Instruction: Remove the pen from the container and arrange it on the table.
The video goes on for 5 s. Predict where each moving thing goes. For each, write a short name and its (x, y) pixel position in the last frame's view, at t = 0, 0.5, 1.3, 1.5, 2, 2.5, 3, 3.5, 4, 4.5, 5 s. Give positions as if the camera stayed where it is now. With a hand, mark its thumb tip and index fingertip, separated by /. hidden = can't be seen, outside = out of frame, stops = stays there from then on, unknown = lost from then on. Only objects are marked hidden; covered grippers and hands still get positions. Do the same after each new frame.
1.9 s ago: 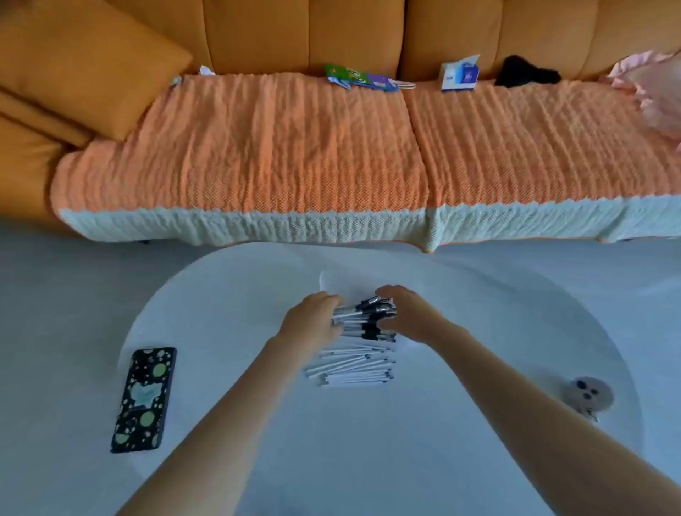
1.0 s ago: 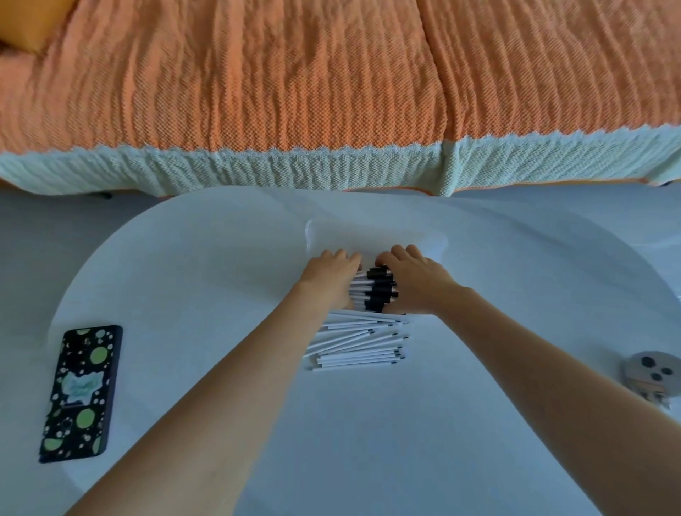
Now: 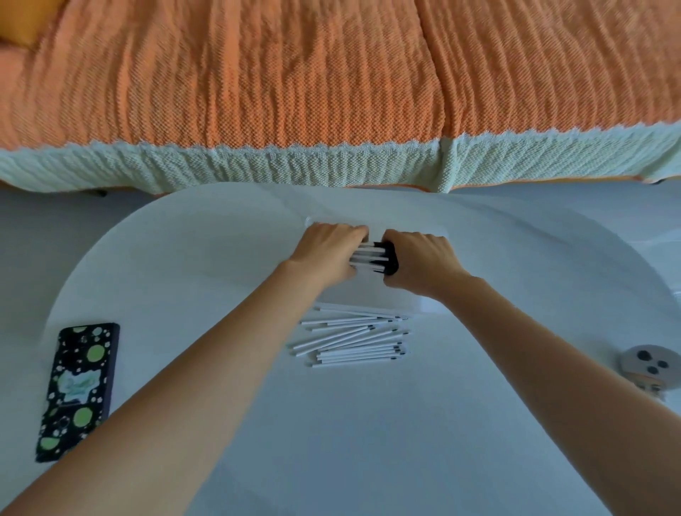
bunch of black-capped pens: (371, 257) (365, 413) (357, 420) (360, 452) outside outside stops
clear and black pen cap: hidden hidden hidden hidden hidden hidden (408, 472) (416, 483) (442, 448) (434, 483) (434, 483)
small metal pen tip: hidden hidden hidden hidden hidden hidden hidden hidden (391, 447) (409, 447) (413, 445)
left hand: (348, 258)/(359, 238) (349, 408)/(363, 371) (364, 439)/(356, 376) (368, 442)/(354, 373) (362, 455)/(360, 378) (379, 433)/(384, 417) (389, 464)/(388, 451) (408, 479)/(403, 454) (397, 467)/(380, 440) (399, 451)/(394, 445) (411, 463)/(405, 448)
right hand: (390, 267)/(388, 251) (391, 406)/(377, 380) (360, 451)/(368, 364) (359, 454)/(373, 362) (374, 470)/(376, 376) (425, 416)/(413, 409) (394, 473)/(402, 457) (408, 463)/(407, 471) (435, 438)/(437, 445) (419, 462)/(418, 444) (407, 446)/(408, 451)

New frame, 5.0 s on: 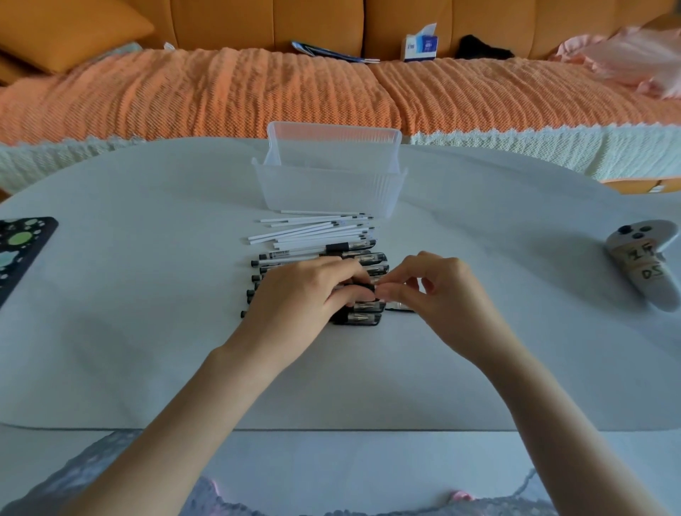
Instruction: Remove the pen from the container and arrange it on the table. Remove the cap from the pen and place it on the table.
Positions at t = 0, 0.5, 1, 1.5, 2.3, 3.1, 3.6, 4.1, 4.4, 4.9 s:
clear pen barrel with black grip: (325, 293) (326, 285) (325, 284) (321, 280) (327, 286) (333, 283) (334, 279) (322, 279) (313, 273) (311, 272)
small metal pen tip: (380, 287) (381, 285) (383, 284) (397, 274) (409, 265) (404, 281) (406, 287) stops
white pen refill: hidden hidden hidden hidden (385, 271) (394, 253) (442, 234) (460, 252) hidden hidden
left hand: (377, 293)/(370, 288) (374, 294)/(364, 273) (366, 296)/(357, 272) (359, 285)/(355, 268) (370, 277)/(377, 269) (368, 269)/(378, 262) (373, 269)/(377, 259) (361, 274)/(358, 270) (350, 269)/(347, 264) (348, 267)/(347, 263)
right hand: (373, 289)/(374, 290) (372, 289)/(379, 283) (372, 291)/(377, 285) (392, 279)/(395, 272) (405, 268)/(406, 266) (400, 278)/(401, 275) (458, 212)/(449, 219) (453, 244)/(464, 246) (401, 218)/(391, 216) (366, 233)/(364, 231)

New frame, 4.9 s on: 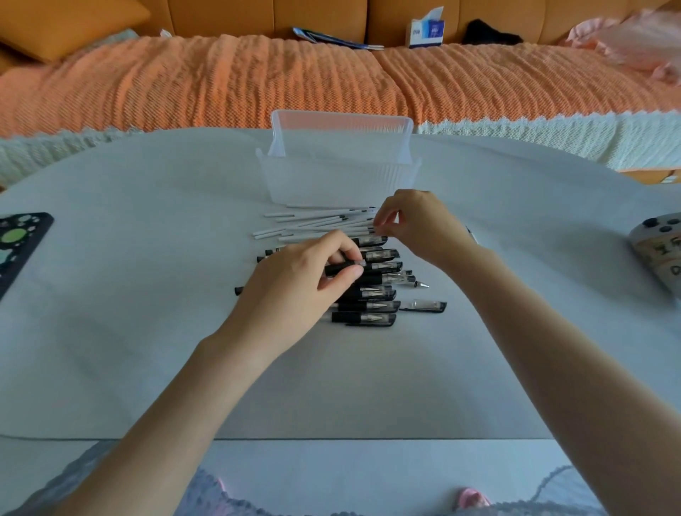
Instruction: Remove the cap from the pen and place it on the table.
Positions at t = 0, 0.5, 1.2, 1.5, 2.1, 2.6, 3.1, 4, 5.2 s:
clear pen barrel with black grip: (321, 270) (298, 255) (290, 248) (290, 249) (288, 251) (287, 255) (315, 274) (307, 272) (320, 278)
white pen refill: (335, 227) (362, 203) (395, 216) (395, 217) (394, 218) (387, 228) (358, 262) (361, 258) hidden
left hand: (361, 265)/(360, 261) (339, 242)/(339, 240) (325, 229)/(338, 224) (328, 231)/(337, 226) (333, 238)/(340, 227) (333, 250)/(342, 239) (367, 265)/(369, 256) (358, 257)/(352, 261) (370, 272)/(369, 267)
right hand: (376, 228)/(374, 226) (447, 200)/(443, 202) (466, 211)/(464, 214) (465, 210)/(461, 212) (460, 212)/(455, 214) (455, 215)/(452, 219) (373, 264)/(370, 259) (390, 254)/(392, 253) (410, 288)/(413, 284)

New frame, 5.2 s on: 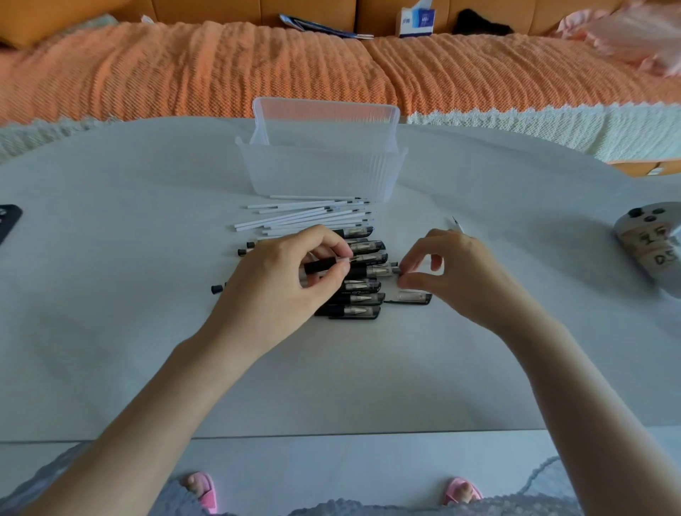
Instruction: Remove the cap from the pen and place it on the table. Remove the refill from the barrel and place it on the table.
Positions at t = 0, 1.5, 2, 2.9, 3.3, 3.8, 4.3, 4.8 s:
clear pen barrel with black grip: (301, 270) (311, 274) (311, 274) (295, 255) (300, 263) (308, 268) (307, 259) (299, 141)
clear and black pen cap: (410, 298) (410, 298) (410, 298) (410, 298) (410, 278) (402, 257) (386, 247) (358, 143)
small metal pen tip: (403, 275) (364, 263) (362, 267) (366, 244) (377, 254) (381, 260) hidden hidden
left hand: (353, 263)/(352, 259) (360, 277)/(351, 257) (359, 278)/(352, 259) (334, 258)/(333, 243) (345, 268)/(345, 249) (352, 274)/(351, 254) (342, 263)/(351, 249) (313, 145)/(327, 134)
right hand: (395, 280)/(399, 276) (361, 248)/(362, 260) (357, 265)/(359, 267) (395, 280)/(402, 268) (414, 285)/(419, 275) (397, 265)/(398, 256) (382, 256)/(386, 243) (362, 268)/(362, 269)

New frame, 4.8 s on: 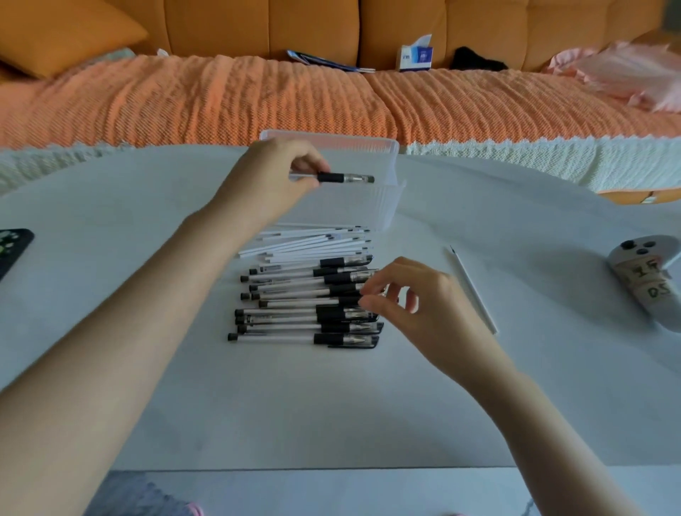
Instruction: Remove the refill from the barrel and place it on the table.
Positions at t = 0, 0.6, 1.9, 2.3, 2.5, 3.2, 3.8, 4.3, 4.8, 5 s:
clear pen barrel with black grip: (303, 177) (304, 198) stops
clear pen barrel with black grip: hidden (320, 301) (320, 297) (292, 286) (302, 287) (314, 298) (317, 300) (316, 295) (308, 287) (311, 288)
clear and black pen cap: hidden (379, 296) (379, 290) (414, 289) (398, 312) (395, 318) stops
small metal pen tip: hidden hidden hidden (343, 278) (353, 280) (370, 298) (374, 294) (377, 289) (390, 293) (380, 304)
left hand: (316, 177)/(329, 168) (330, 146)/(342, 149) (363, 292)/(364, 286) (341, 282)/(334, 276) (350, 292)/(336, 280) (362, 295)/(361, 296) (369, 312)/(355, 279) (357, 301)/(348, 281) (342, 281)/(334, 279) (347, 282)/(340, 281)
right hand: (361, 297)/(361, 298) (366, 301)/(362, 297) (365, 290)/(368, 293) (393, 289)/(398, 289) (384, 314)/(392, 312) (366, 298)/(366, 300) (368, 299)/(370, 294) (371, 295)/(374, 289) (386, 292)/(390, 295) (374, 303)/(379, 306)

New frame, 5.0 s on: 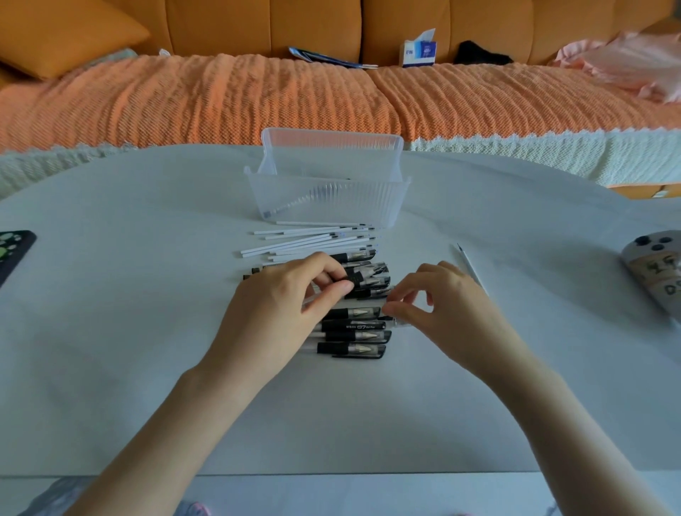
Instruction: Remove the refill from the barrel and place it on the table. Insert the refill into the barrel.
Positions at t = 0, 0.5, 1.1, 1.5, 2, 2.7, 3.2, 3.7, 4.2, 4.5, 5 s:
clear pen barrel with black grip: (315, 288) (325, 292) (327, 298) (321, 297) (314, 292) (308, 294) (302, 291) (272, 259) (278, 262) (270, 262) (310, 297)
white pen refill: (377, 268) (390, 269) (488, 311) (462, 322) (462, 322) (462, 322) (462, 322) (462, 322) (462, 322) (462, 322) hidden
white pen refill: hidden hidden hidden hidden hidden (325, 244) (337, 235) (380, 243) (377, 246) (377, 253) (358, 285)
left hand: (352, 282)/(344, 281) (366, 288)/(356, 280) (369, 299)/(359, 294) (361, 295)/(355, 290) (350, 289)/(343, 285) (340, 292)/(332, 286) (339, 286)/(326, 282) (287, 253)/(285, 251) (292, 256)/(289, 253) (291, 262)/(289, 254) (337, 300)/(352, 280)
right hand: (380, 303)/(385, 306) (390, 268)/(385, 275) (479, 244)/(475, 253) (452, 244)/(451, 237) (372, 236)/(367, 237) (379, 242)/(379, 235) (392, 229)/(389, 232) (434, 258)/(430, 258) (432, 258)/(427, 260) (435, 262)/(429, 265) (371, 283)/(360, 281)

